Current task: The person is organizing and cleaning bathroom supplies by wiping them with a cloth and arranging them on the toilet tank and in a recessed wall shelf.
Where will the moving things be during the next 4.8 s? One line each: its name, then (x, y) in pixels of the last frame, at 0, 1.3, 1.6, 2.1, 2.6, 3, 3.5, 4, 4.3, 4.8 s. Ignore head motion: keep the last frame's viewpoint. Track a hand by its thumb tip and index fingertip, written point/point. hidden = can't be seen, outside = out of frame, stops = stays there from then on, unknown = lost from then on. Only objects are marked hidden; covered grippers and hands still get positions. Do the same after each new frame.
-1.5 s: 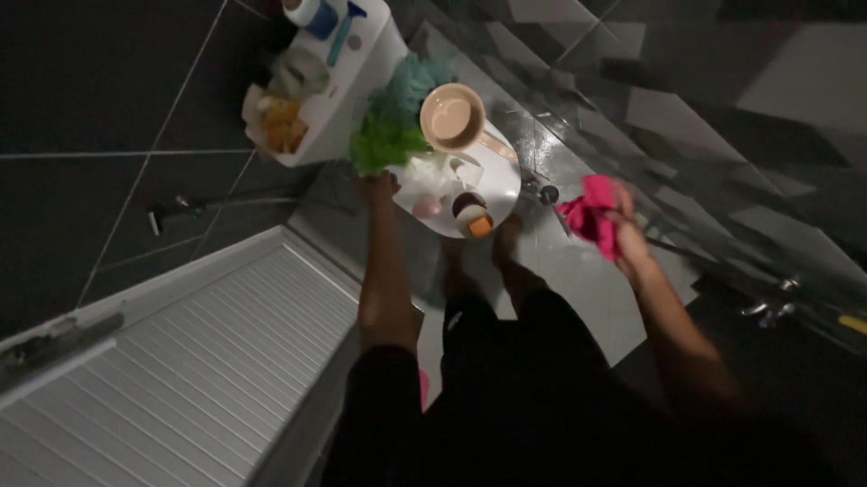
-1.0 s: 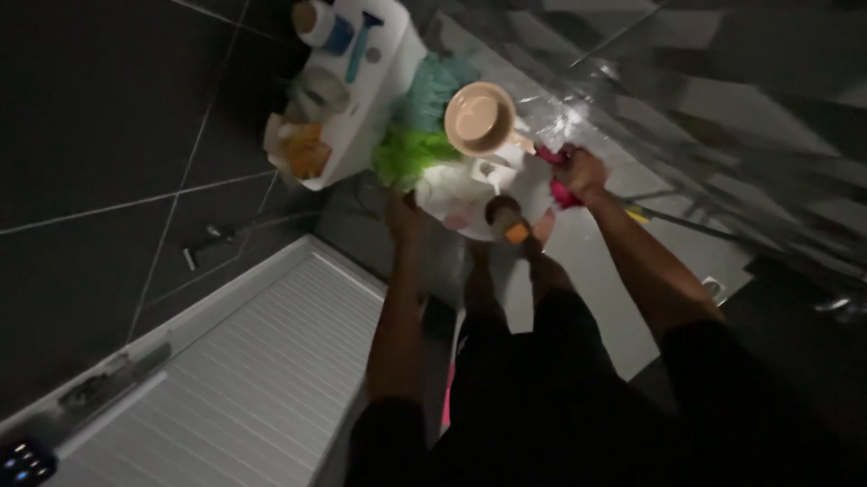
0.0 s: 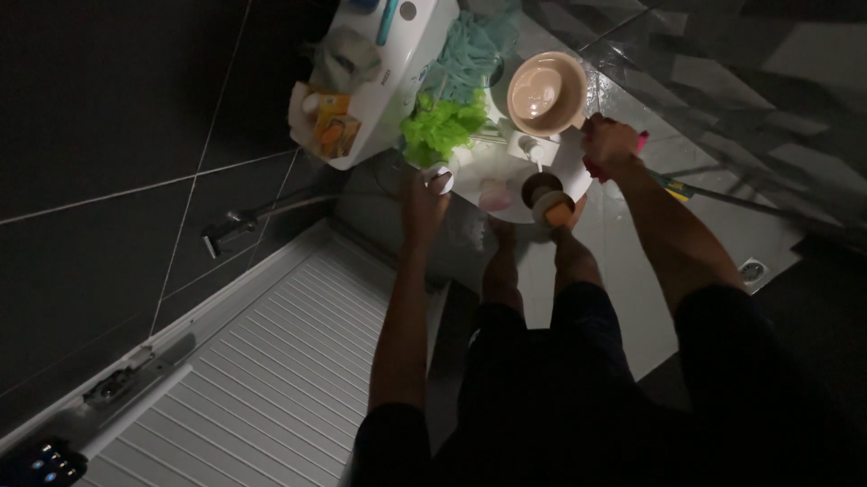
pink cloth: (603, 162) (566, 258) (572, 409) (580, 293) (600, 393) (640, 462) outside (580, 334) (585, 284) (793, 440)
white bottle with brown cap: (438, 179) outside outside outside outside outside outside outside (383, 317) (452, 183)
left hand: (442, 190)/(438, 176) (436, 443)/(470, 474) outside outside outside outside outside (240, 464)/(312, 483) (358, 262)/(363, 266) (455, 163)/(456, 167)
right hand: (587, 143)/(596, 131) (626, 263)/(577, 230) (610, 408)/(589, 374) (538, 235)/(523, 235) (600, 314)/(552, 281) (657, 471)/(631, 435) outside (555, 261)/(526, 246) (599, 236)/(582, 230) outside/(858, 406)

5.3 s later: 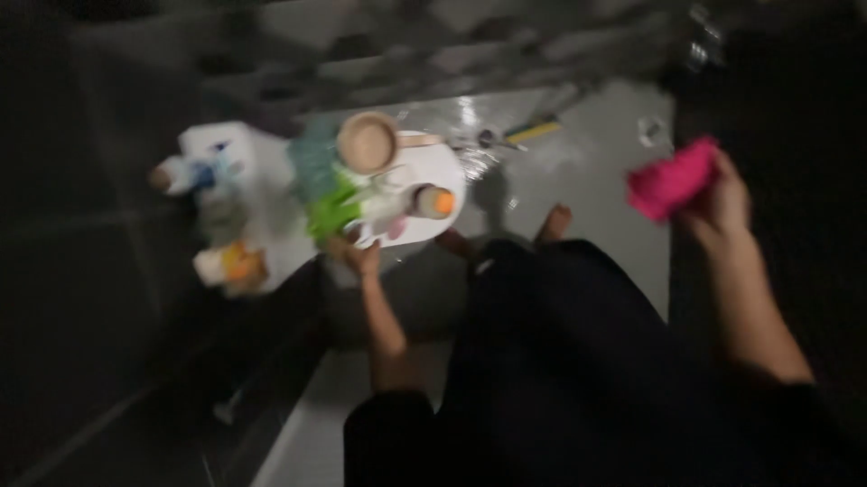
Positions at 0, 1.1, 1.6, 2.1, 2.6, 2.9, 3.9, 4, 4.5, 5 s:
pink cloth: (673, 180) (607, 123) (642, 83) (636, 93) (632, 91) (628, 105) (636, 100) (645, 103) (674, 88) (687, 92)
white bottle with brown cap: (363, 238) (334, 237) stops
chrome faucet handle: hidden (726, 26) (717, 48) stops
left hand: (378, 236)/(356, 225) (617, 108)/(599, 114) (631, 84)/(622, 88) (661, 60)/(631, 70) (636, 78)/(615, 83) (627, 80)/(610, 82) (641, 85)/(640, 88) (653, 86)/(650, 89) (710, 88)/(692, 83) (699, 75)/(687, 84)
right hand: (713, 148)/(699, 147) (723, 24)/(718, 12) (660, 64)/(651, 68) (635, 73)/(641, 63) (668, 65)/(667, 65) (662, 72)/(659, 68) (628, 89)/(646, 85) (650, 84)/(663, 82) (653, 97)/(651, 98) (675, 94)/(689, 77)

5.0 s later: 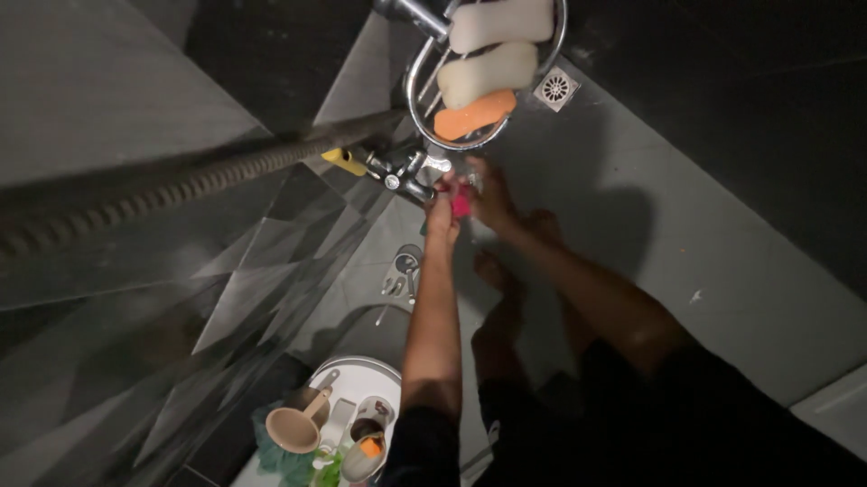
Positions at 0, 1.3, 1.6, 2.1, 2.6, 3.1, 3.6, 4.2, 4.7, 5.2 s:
pink cloth: (461, 204) hidden (513, 240) (508, 257) (489, 288) outside (387, 451) (405, 453) outside outside
left hand: (452, 182)/(455, 191) (469, 208)/(481, 209) (481, 203)/(487, 201) (478, 199)/(497, 210) (435, 236)/(446, 230) outside (310, 397)/(359, 414) (338, 406)/(366, 380) outside outside
right hand: (456, 207)/(450, 182) (497, 235)/(500, 233) (505, 248)/(504, 238) (482, 297)/(497, 290) (513, 344)/(514, 328) outside outside/(391, 481) outside outside outside

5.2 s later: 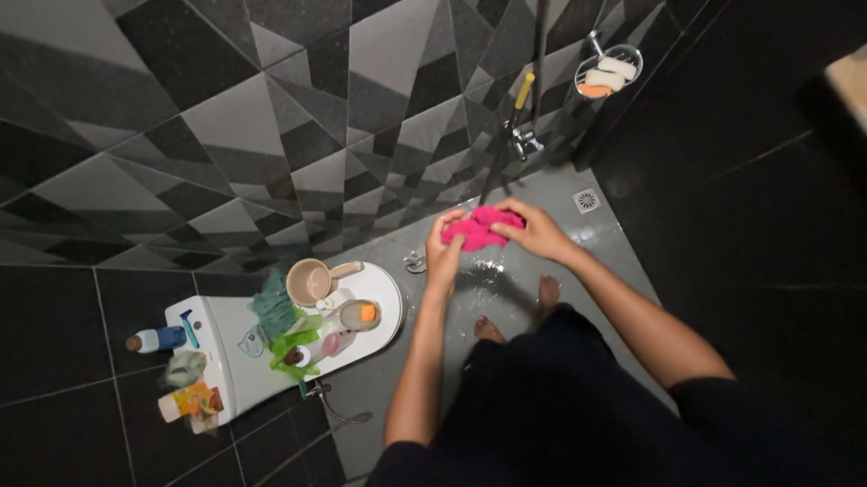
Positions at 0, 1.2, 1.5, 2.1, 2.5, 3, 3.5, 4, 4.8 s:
pink cloth: (481, 229) (497, 172) (517, 218) (495, 191) (448, 253) (359, 284) (342, 275) (378, 247) (485, 215)
left hand: (465, 231)/(460, 209) (494, 176)/(482, 183) (486, 190)/(473, 176) (533, 242)/(506, 225) (423, 249)/(412, 250) (374, 278)/(349, 274) (349, 280)/(330, 266) (307, 284)/(292, 275) (283, 360)/(272, 357)
right hand: (489, 228)/(489, 208) (518, 148)/(520, 137) (488, 181)/(486, 181) (470, 202)/(462, 193) (447, 260)/(434, 250) (363, 254)/(358, 264) (329, 277)/(336, 281) (391, 258)/(394, 258) (468, 250)/(466, 245)

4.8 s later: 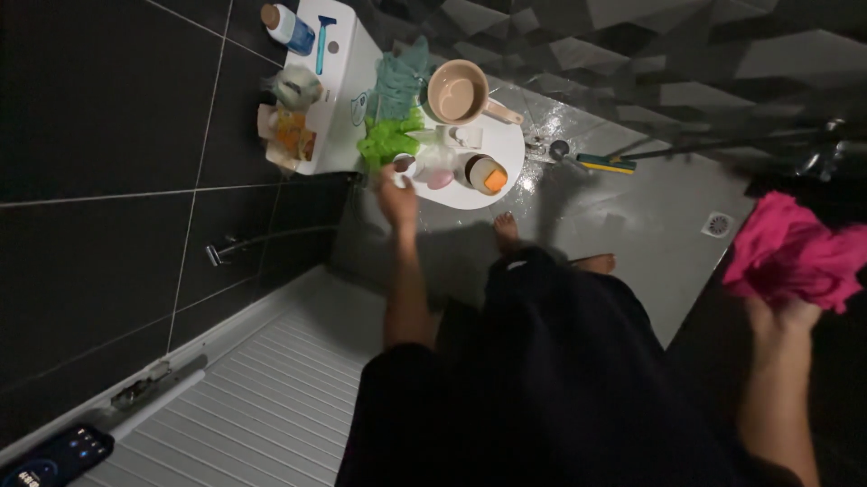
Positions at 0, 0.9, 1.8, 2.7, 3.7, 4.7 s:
pink cloth: (794, 254) (776, 271) (575, 163) (564, 136) (611, 187) (611, 182)
white bottle with brown cap: (404, 168) (403, 163) (396, 167) (519, 121) (530, 134) (532, 112)
beige water dipper: (458, 92) (458, 92) (458, 92) (505, 89) (565, 115) (564, 106)
left hand: (407, 176)/(398, 164) (400, 169)/(403, 160) (391, 161)/(378, 163) (545, 121)/(539, 112) (543, 126)/(524, 103) (525, 94)/(536, 111)
right hand: (721, 263)/(718, 252) (685, 241)/(691, 225) (565, 142)/(574, 144) (553, 118)/(555, 118) (612, 158)/(609, 163) (609, 153)/(606, 160)

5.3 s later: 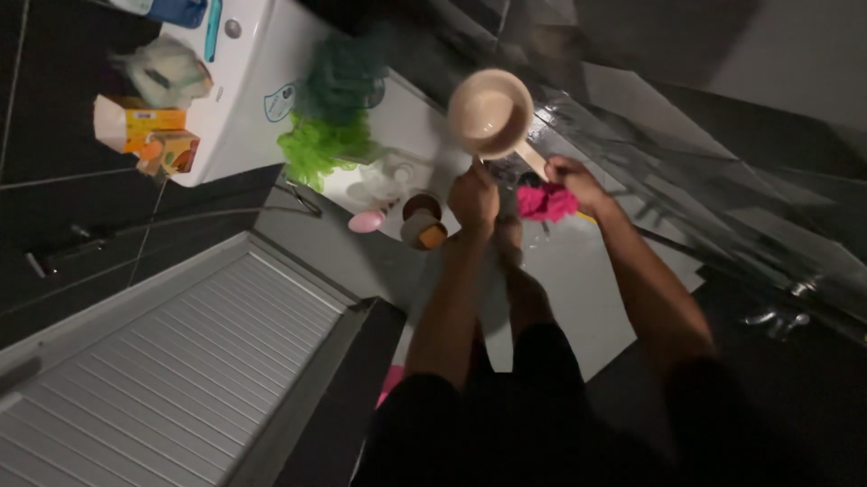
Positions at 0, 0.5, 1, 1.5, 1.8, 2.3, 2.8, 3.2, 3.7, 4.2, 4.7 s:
pink cloth: (546, 203) (569, 255) (563, 273) (563, 237) (518, 180) (479, 159) (517, 224) (505, 214) hidden hidden hidden
white bottle with brown cap: (481, 172) (473, 170) (473, 167) (474, 165) (474, 164) hidden hidden hidden hidden hidden (459, 182)
beige water dipper: (490, 114) (530, 160) (525, 174) (516, 141) (448, 100) (390, 107) (388, 114) stops
left hand: (474, 162)/(484, 180) (474, 167)/(480, 183) (475, 166)/(479, 180) (473, 165)/(477, 178) (476, 160)/(479, 180) (475, 158)/(478, 178) (476, 164)/(476, 190) (483, 163)/(480, 191) (482, 167)/(479, 192) (477, 174)/(478, 198) (474, 178)/(471, 206)
right hand: (545, 173)/(545, 176) (570, 223)/(570, 228) (563, 236)/(561, 245) (561, 202)/(559, 206) (510, 148)/(511, 147) (458, 139)/(461, 135) (504, 200)/(504, 203) (492, 189)/(487, 191) (489, 174)/(479, 186) (496, 176)/(488, 185) (474, 179)/(474, 191)

